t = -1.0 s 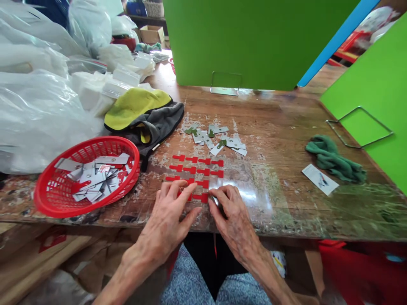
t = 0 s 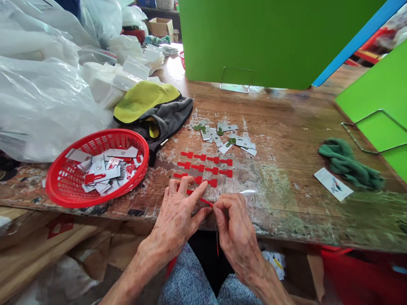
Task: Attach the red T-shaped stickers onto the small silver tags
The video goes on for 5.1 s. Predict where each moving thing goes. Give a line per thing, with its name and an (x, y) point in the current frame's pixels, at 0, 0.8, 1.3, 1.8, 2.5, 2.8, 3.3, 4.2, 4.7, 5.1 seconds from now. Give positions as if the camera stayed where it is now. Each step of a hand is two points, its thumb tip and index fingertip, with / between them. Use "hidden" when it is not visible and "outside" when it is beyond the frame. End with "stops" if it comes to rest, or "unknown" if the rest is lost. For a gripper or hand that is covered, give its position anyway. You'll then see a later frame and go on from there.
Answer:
red T-shaped sticker: (207, 202) (235, 208) (273, 194) (280, 195) (271, 218) (260, 220) (254, 219) (250, 217) (246, 216) (245, 213)
small silver tag: (226, 147) (226, 147) (226, 147) (229, 165) (236, 211) (236, 214) (234, 213) (232, 213) (230, 213) (229, 211)
left hand: (199, 204)/(207, 185) (225, 201)/(214, 214) (222, 152)/(220, 150) (227, 146)/(231, 144) (244, 215)/(240, 205) (245, 220)/(243, 209) (243, 221)/(242, 210) (240, 220)/(239, 208) (238, 219)/(236, 209) (237, 212)/(235, 209)
right hand: (221, 206)/(214, 213) (227, 210)/(225, 203) (265, 198)/(259, 207) (266, 196)/(260, 204) (260, 214)/(259, 223) (252, 217)/(251, 224) (249, 217)/(248, 224) (247, 216)/(246, 223) (243, 216)/(242, 222) (249, 220)/(240, 216)

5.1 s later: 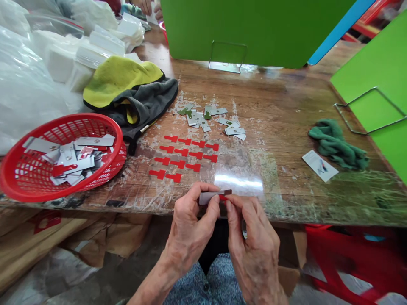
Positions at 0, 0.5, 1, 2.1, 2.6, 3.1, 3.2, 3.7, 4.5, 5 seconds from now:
red T-shaped sticker: (223, 198) (224, 201) (220, 204) (216, 197) (219, 203) (200, 187) (159, 162) hidden hidden hidden
small silver tag: (212, 197) (212, 201) (210, 204) (203, 203) (205, 204) (186, 190) (140, 167) (45, 138) hidden hidden
red T-shaped sticker: (193, 167) (193, 167) (193, 167) (193, 167) (193, 167) (193, 167) (193, 167) (193, 167) (199, 165) (205, 171)
left hand: (220, 197)/(219, 195) (218, 200)/(218, 199) (217, 202)/(215, 202) (210, 203)/(213, 201) (212, 202)/(208, 200) (192, 186)/(188, 184) (144, 163)/(140, 156) (194, 182)/(195, 165) (197, 186)/(198, 161) (195, 187)/(198, 161)
right hand: (232, 205)/(223, 201) (231, 199)/(241, 185) (229, 200)/(238, 189) unknown

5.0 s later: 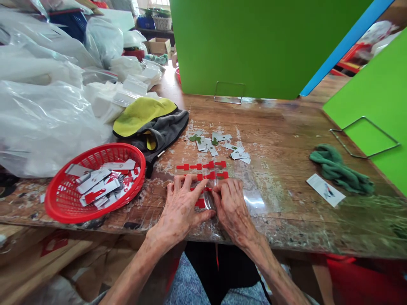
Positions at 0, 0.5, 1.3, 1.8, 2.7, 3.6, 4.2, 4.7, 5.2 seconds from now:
red T-shaped sticker: (217, 196) (227, 206) (262, 205) (274, 205) (253, 226) (243, 229) (240, 228) (242, 229) (239, 223)
left hand: (205, 210)/(208, 184) (223, 205)/(216, 211) (215, 178)/(216, 171) (237, 153)/(240, 157) (242, 218)/(237, 216) (238, 229)/(240, 220) (234, 230)/(237, 222) (236, 225)/(235, 222) (230, 224)/(238, 222)
right hand: (216, 190)/(212, 197) (231, 203)/(230, 212) (259, 206)/(256, 216) (271, 206)/(265, 217) (251, 224)/(251, 234) (244, 227)/(243, 236) (241, 228)/(241, 237) (240, 227)/(239, 236) (244, 228)/(237, 229)

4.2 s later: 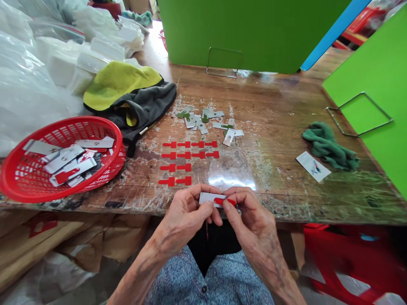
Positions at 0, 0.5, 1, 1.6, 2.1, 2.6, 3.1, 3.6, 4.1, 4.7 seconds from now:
red T-shaped sticker: (223, 202) (226, 202) (223, 198) (224, 202) (222, 205) (219, 204) (198, 187) hidden hidden hidden
small silver tag: (212, 200) (211, 198) (214, 197) (211, 200) (209, 205) (208, 204) (183, 190) hidden hidden hidden
left hand: (219, 205)/(223, 197) (221, 199)/(221, 197) (216, 199)/(223, 197) (220, 199)/(218, 198) (222, 199)/(217, 202) (220, 200)/(214, 203) (191, 181)/(188, 183) (159, 183)/(159, 170) (181, 189)/(184, 168) (180, 190)/(188, 171)
right hand: (226, 202)/(226, 210) (226, 202)/(224, 210) (229, 202)/(222, 204) (230, 201)/(232, 214) (228, 200)/(229, 214) (223, 200)/(225, 215) (230, 187)/(223, 190) (211, 185)/(201, 185) (194, 180)/(189, 179) (192, 185)/(187, 193)

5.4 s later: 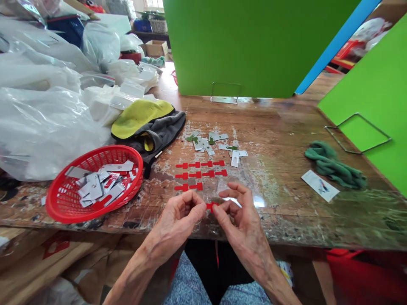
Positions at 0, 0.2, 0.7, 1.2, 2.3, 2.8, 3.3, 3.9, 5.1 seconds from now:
red T-shaped sticker: (211, 207) (218, 206) (259, 198) (272, 200) (240, 224) (238, 225) (236, 225) (232, 224) (235, 230)
small silver tag: (235, 158) (235, 158) (235, 158) (250, 156) (227, 219) (227, 221) (225, 222) (222, 220) (224, 229)
left hand: (208, 203)/(200, 216) (215, 203)/(207, 215) (234, 159)/(230, 162) (247, 162)/(246, 163) (235, 224)/(231, 216) (237, 225)/(232, 217) (237, 228)/(230, 219) (234, 222)/(227, 218) (234, 229)/(226, 228)
right hand: (219, 204)/(227, 190) (216, 210)/(218, 201) (269, 202)/(262, 208) (275, 199)/(269, 204) (245, 224)/(243, 231) (241, 224)/(240, 232) (238, 224)/(237, 231) (238, 226)/(234, 230) (242, 225)/(242, 238)

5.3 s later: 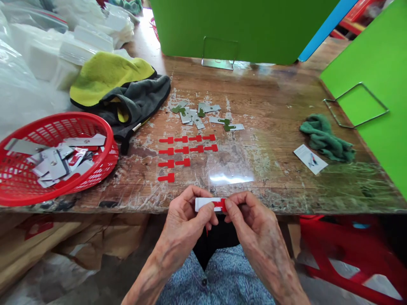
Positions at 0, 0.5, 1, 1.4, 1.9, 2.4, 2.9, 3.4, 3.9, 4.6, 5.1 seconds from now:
red T-shaped sticker: (220, 204) (216, 206) (214, 205) (216, 202) (206, 197) hidden hidden hidden hidden hidden hidden
small silver tag: (210, 204) (207, 206) (205, 206) (206, 203) (196, 199) (29, 134) stops
red T-shaped sticker: (211, 147) (211, 147) (211, 147) (211, 147) (211, 147) (211, 147) (211, 147) (205, 151) (205, 149) (232, 157) (256, 153)
clear plastic sticker sheet: (209, 157) (209, 157) (209, 157) (209, 157) (209, 157) (209, 157) (206, 164) (206, 165) (207, 165) (210, 163) (210, 163)
left hand: (220, 203)/(212, 203) (215, 206)/(208, 206) (214, 205)/(207, 205) (211, 202)/(204, 203) (195, 196)/(189, 195) unknown
right hand: (228, 200)/(227, 210) (223, 202)/(223, 212) (221, 201)/(222, 212) (226, 195)/(225, 191) (224, 187)/(219, 193) (224, 173)/(218, 174) (218, 159)/(209, 156) (214, 156)/(210, 155) (213, 156)/(206, 162) (224, 162)/(230, 152) (238, 161)/(234, 172)

